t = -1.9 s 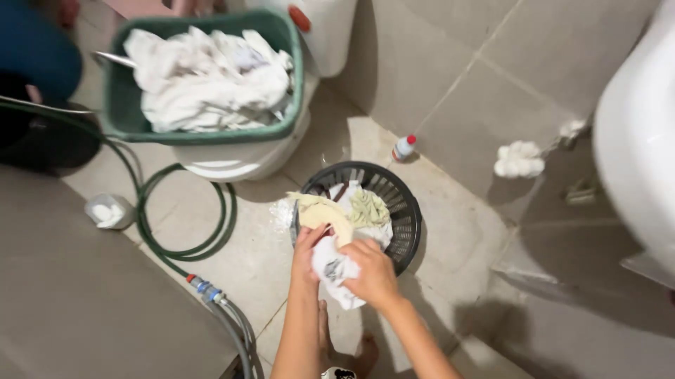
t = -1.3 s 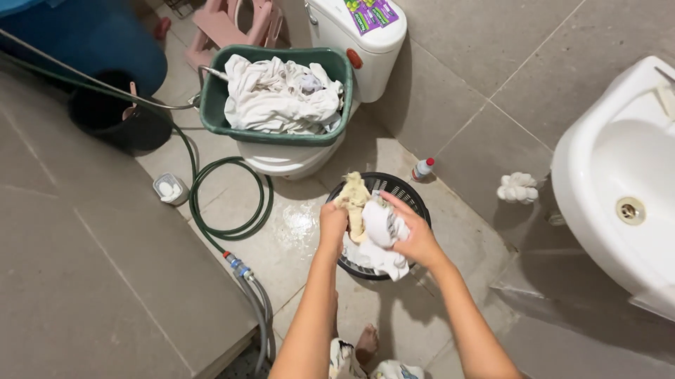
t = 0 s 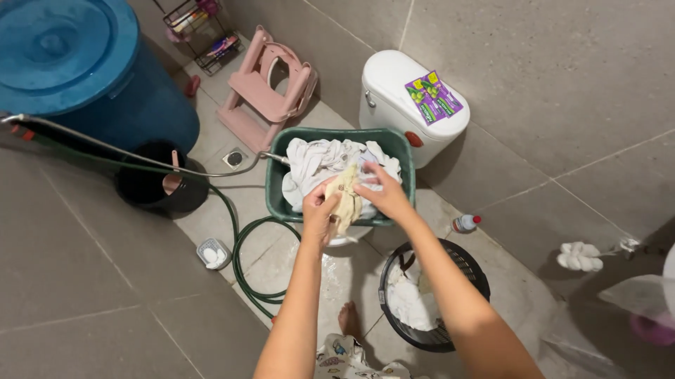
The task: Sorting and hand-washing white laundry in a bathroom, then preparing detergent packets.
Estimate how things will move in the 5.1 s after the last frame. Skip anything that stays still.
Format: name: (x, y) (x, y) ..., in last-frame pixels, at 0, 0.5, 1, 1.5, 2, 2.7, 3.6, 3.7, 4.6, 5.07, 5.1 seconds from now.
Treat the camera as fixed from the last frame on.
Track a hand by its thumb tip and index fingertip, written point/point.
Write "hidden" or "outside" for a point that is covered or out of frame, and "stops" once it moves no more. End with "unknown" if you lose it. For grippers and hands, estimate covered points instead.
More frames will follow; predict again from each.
cream patterned baby garment: (344, 198) (415, 217) (617, 311) outside outside hidden hidden hidden hidden hidden hidden
pale green cloth: (424, 282) (424, 282) (424, 282) (424, 282) (424, 282) (424, 282) (409, 296) (404, 302) outside outside outside
left hand: (338, 192)/(339, 183) (408, 199)/(408, 200) (593, 287)/(598, 275) outside (501, 295)/(500, 288) (405, 282)/(404, 276) (400, 306)/(401, 297) (392, 321)/(394, 311) outside outside outside
right hand: (357, 189)/(367, 165) (431, 200)/(432, 190) (650, 307)/(646, 299) outside (605, 338)/(610, 328) (426, 301)/(436, 286) (415, 330)/(421, 312) (414, 338)/(421, 308) outside outside outside

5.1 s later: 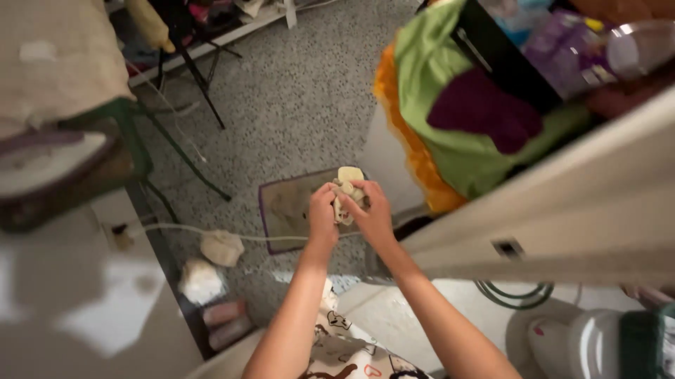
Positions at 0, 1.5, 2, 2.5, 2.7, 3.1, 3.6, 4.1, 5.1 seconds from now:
pale green cloth: (348, 194) outside outside outside outside outside outside outside hidden
left hand: (336, 192)/(340, 193) outside outside outside outside outside outside outside (320, 59)/(322, 73)
right hand: (343, 198)/(352, 184) outside outside outside outside outside outside outside (302, 32)/(295, 40)

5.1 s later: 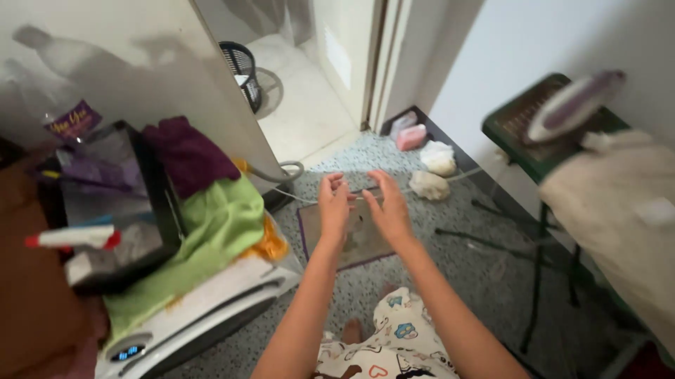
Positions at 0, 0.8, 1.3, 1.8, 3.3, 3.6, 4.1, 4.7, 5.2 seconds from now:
white shirt with brown trim: hidden (215, 76) (215, 76) (215, 76) (201, 52) (168, 2) outside outside outside
off-white cloth: hidden hidden hidden (202, 1) (224, 65) (198, 23) outside (47, 9) (38, 1)
left hand: (344, 182)/(342, 174) (281, 41)/(280, 40) outside (196, 14)/(193, 12) (211, 74)/(212, 76) (178, 33)/(179, 42) outside (45, 37)/(35, 35) (33, 43)/(28, 43)
right hand: (366, 191)/(370, 172) (301, 22)/(298, 16) outside outside (219, 60)/(217, 57) (191, 8)/(190, 4) outside outside outside

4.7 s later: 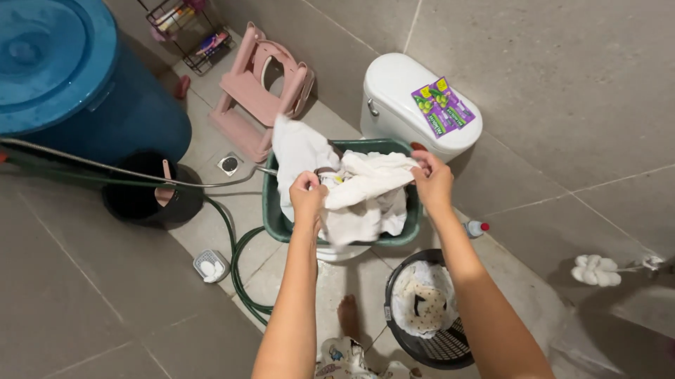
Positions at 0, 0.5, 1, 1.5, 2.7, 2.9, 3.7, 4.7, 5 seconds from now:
white shirt with brown trim: (303, 154) (303, 154) (303, 154) (298, 149) (288, 144) (283, 147) (302, 93) (345, 177) (330, 170)
off-white cloth: (368, 181) (375, 164) (413, 169) (384, 150) (399, 185) stops
left hand: (325, 191)/(318, 187) (314, 174)/(311, 170) (310, 159)/(304, 150) (332, 165)/(332, 156) (238, 108)/(261, 108) (237, 99)/(262, 92) (264, 59)/(288, 52) (346, 213)/(343, 195) (325, 164)/(335, 163)
right hand: (412, 167)/(413, 155) (441, 145)/(433, 140) (395, 175)/(395, 161) (383, 169)/(387, 153) (326, 180)/(322, 173) (327, 201)/(318, 191) (343, 172)/(367, 135) (357, 126)/(351, 133) (337, 194)/(344, 158)

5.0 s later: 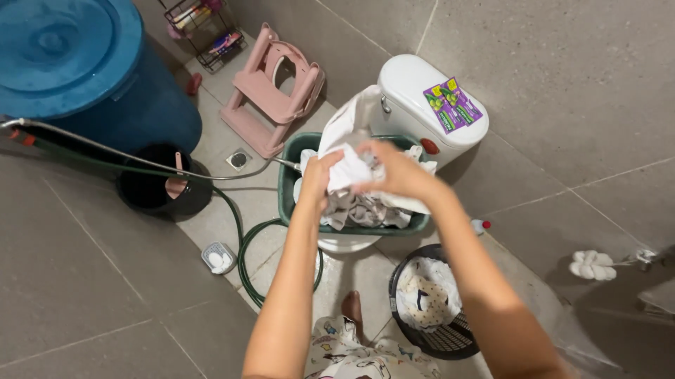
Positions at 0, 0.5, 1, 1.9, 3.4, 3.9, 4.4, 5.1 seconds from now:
white shirt with brown trim: (349, 158) (357, 147) (376, 142) (347, 174) (349, 183) (374, 182) (360, 184) (371, 164)
left hand: (342, 154)/(350, 155) (372, 174)/(367, 163) (380, 162)/(381, 155) (348, 154)/(349, 158) (310, 144)/(305, 118) (321, 166)/(316, 161) (419, 203)/(436, 191) (401, 179)/(405, 170)
right hand: (355, 181)/(362, 148) (377, 149)/(378, 139) (383, 147)/(391, 129) (368, 149)/(370, 146) (384, 149)/(375, 147) (408, 151)/(413, 136) (434, 196)/(436, 192) (401, 158)/(385, 148)

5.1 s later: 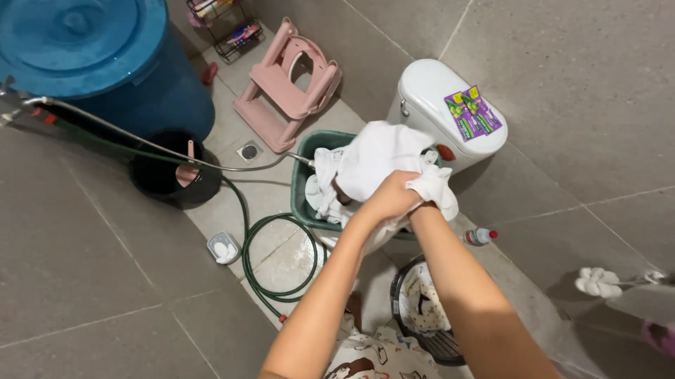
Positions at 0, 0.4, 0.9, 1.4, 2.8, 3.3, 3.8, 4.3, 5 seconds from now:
white shirt with brown trim: (388, 168) (401, 190) (373, 193) (412, 161) (416, 179) (420, 183) (379, 172) (386, 174) (373, 178)
left hand: (420, 186)/(424, 177) (392, 214)/(398, 202) (360, 171)/(365, 164) (323, 189)/(322, 183) (415, 187)/(423, 175) (416, 200)/(416, 200) (367, 131)/(362, 137) (375, 159)/(364, 146) (430, 293)/(425, 292)
right hand: (418, 163)/(403, 153) (404, 163)/(387, 158) (425, 167)/(406, 155) (534, 108)/(537, 92) (417, 142)/(426, 129) (434, 116)/(451, 105) (443, 154)/(437, 147) (458, 183)/(451, 173) (452, 314)/(451, 311)

